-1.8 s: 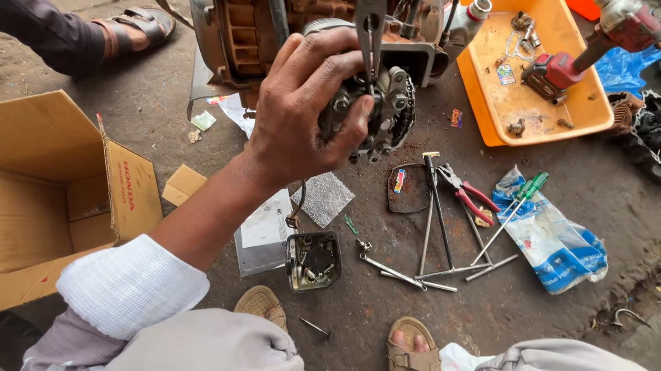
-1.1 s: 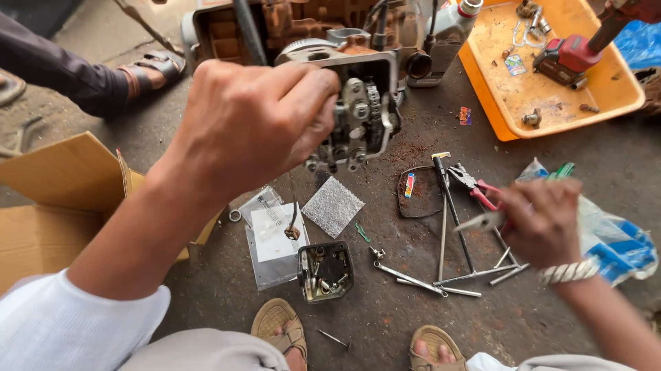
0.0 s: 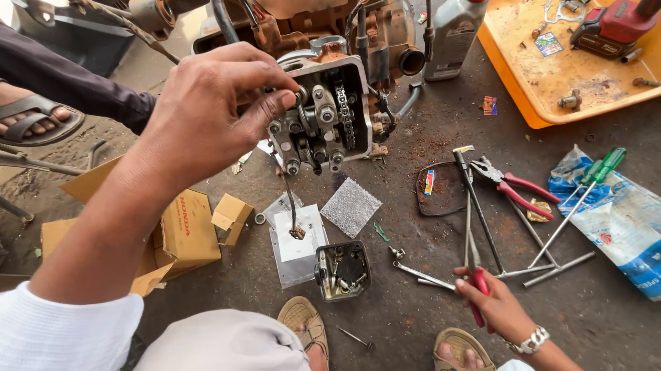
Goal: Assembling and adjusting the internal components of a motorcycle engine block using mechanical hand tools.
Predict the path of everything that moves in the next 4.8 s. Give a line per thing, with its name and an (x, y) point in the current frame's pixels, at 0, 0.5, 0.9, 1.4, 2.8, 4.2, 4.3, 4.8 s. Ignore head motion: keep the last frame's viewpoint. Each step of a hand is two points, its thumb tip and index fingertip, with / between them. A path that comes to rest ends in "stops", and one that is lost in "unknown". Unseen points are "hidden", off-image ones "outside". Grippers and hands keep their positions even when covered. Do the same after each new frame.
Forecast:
red-handled needle-nose pliers: (475, 270) (455, 187) (386, 92) (368, 99) (434, 3) (377, 62) (391, 62) (431, 63)
left hand: (290, 101)/(291, 88) (293, 96)/(290, 88) (285, 106)/(284, 82) (291, 116)/(281, 92) (289, 121)/(281, 98) (305, 125)/(278, 93) (300, 127)/(276, 93) (301, 119)/(285, 94)
right hand: (459, 285)/(454, 275) (456, 226)/(442, 214) (439, 109)/(377, 64) (403, 99)/(367, 70) (546, 4)/outside (419, 39)/(358, 27) unknown

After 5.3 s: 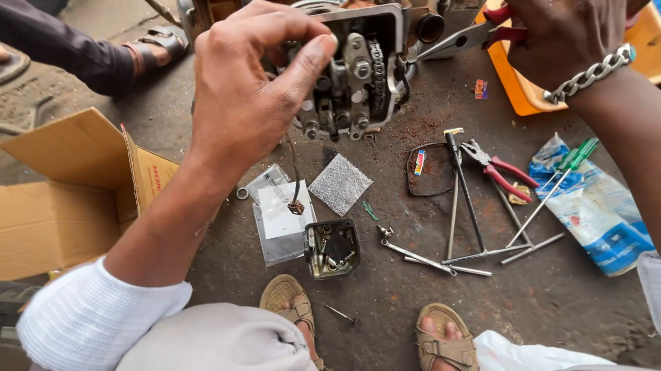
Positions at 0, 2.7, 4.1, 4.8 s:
red-handled needle-nose pliers: (483, 35) hidden (416, 31) (418, 26)
left hand: (327, 40)/(328, 33) (344, 33)/(337, 37) (340, 72)/(312, 43) (335, 67)/(308, 46)

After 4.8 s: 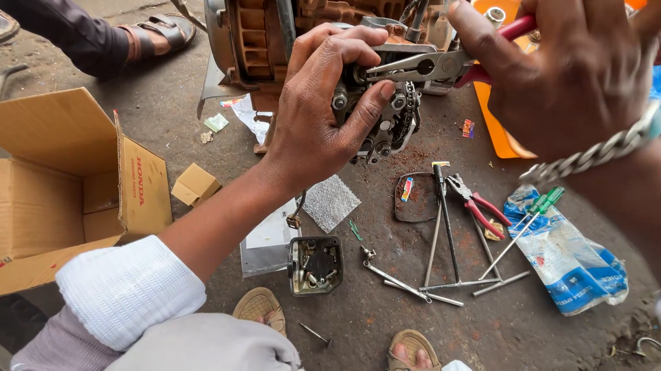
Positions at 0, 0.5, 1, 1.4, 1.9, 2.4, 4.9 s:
red-handled needle-nose pliers: (454, 65) (455, 71) (456, 76) (457, 80) (463, 58) (424, 14) (464, 59)
left hand: (386, 87)/(368, 67) (392, 87)/(377, 45) (395, 89)/(379, 64) (395, 92)/(372, 63) (395, 84)/(372, 68) (392, 90)/(370, 66) (385, 92)/(367, 73)

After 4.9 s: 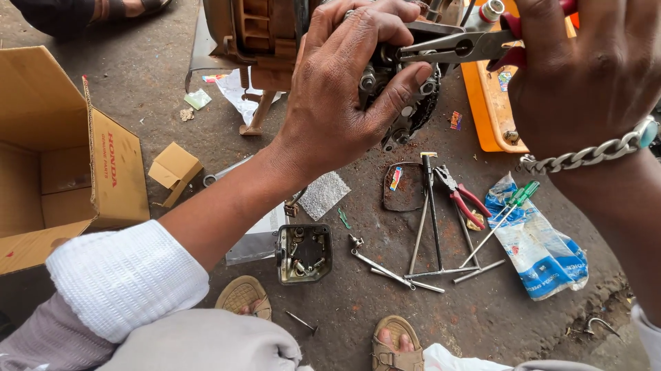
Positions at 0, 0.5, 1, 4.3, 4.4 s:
red-handled needle-nose pliers: (494, 45) (498, 24) hidden (431, 230) (429, 229)
left hand: (415, 73)/(398, 51) (421, 73)/(403, 41) (415, 71)/(417, 56) unknown
right hand: (540, 43)/(542, 1) (512, 36)/(509, 12) unknown

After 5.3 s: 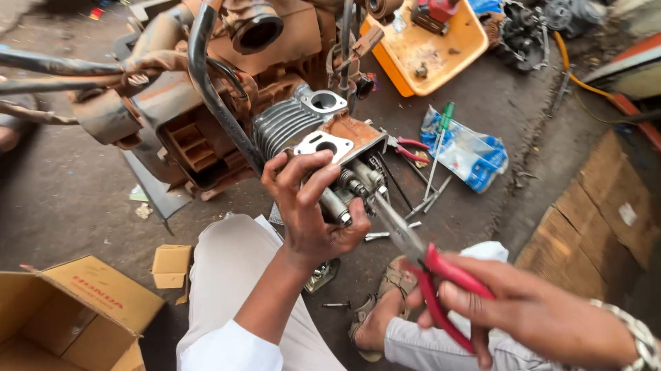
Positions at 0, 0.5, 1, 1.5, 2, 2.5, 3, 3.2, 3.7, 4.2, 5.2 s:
red-handled needle-nose pliers: (421, 258) (430, 245) (416, 258) (419, 260) (421, 260) (418, 254) (430, 234) (417, 241) (453, 224) (427, 248) (412, 249)
left hand: (356, 199)/(338, 173) (349, 201)/(327, 183) (356, 208)/(332, 191) (357, 208)/(338, 195) (358, 210)/(340, 199) (357, 211)/(340, 200) (354, 210)/(339, 199) (352, 209)/(337, 198) (354, 204)/(343, 194) (349, 198)/(342, 185) (350, 200)/(344, 185)
right hand: (447, 295)/(420, 286) (447, 270)/(447, 284) (443, 271)/(415, 290) (445, 276)/(429, 297) (449, 278)/(426, 289) (448, 271)/(406, 278) (453, 276)/(441, 228) (454, 259)/(441, 201) (462, 260)/(465, 204) (426, 278)/(420, 233) (421, 283)/(406, 286)

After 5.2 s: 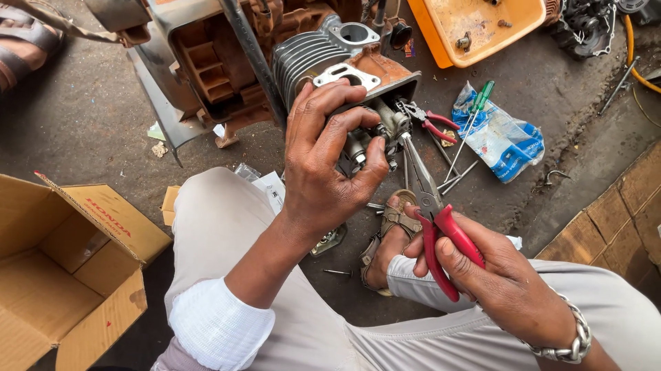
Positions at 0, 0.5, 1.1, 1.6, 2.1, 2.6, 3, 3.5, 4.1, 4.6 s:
red-handled needle-nose pliers: (434, 208) (437, 197) (483, 176) (430, 179) (427, 174) (429, 171) (421, 166) (433, 164) (423, 155) (428, 150)
left hand: (375, 142)/(371, 123) (375, 138)/(371, 123) (395, 159)/(334, 96) (378, 159)/(326, 104) (372, 156)/(327, 100) (374, 162)/(332, 102) (373, 164)/(333, 100) (373, 163)/(332, 100) (382, 150)/(330, 94) (388, 145)/(333, 88)
right hand: (438, 244)/(420, 246) (439, 232)/(417, 212) (423, 150)/(438, 139) (391, 131)/(403, 126) (392, 136)/(402, 124) (393, 137)/(405, 127) (389, 132)/(399, 127) (396, 130)/(409, 129) (393, 121)/(401, 121) (391, 121)/(402, 120)

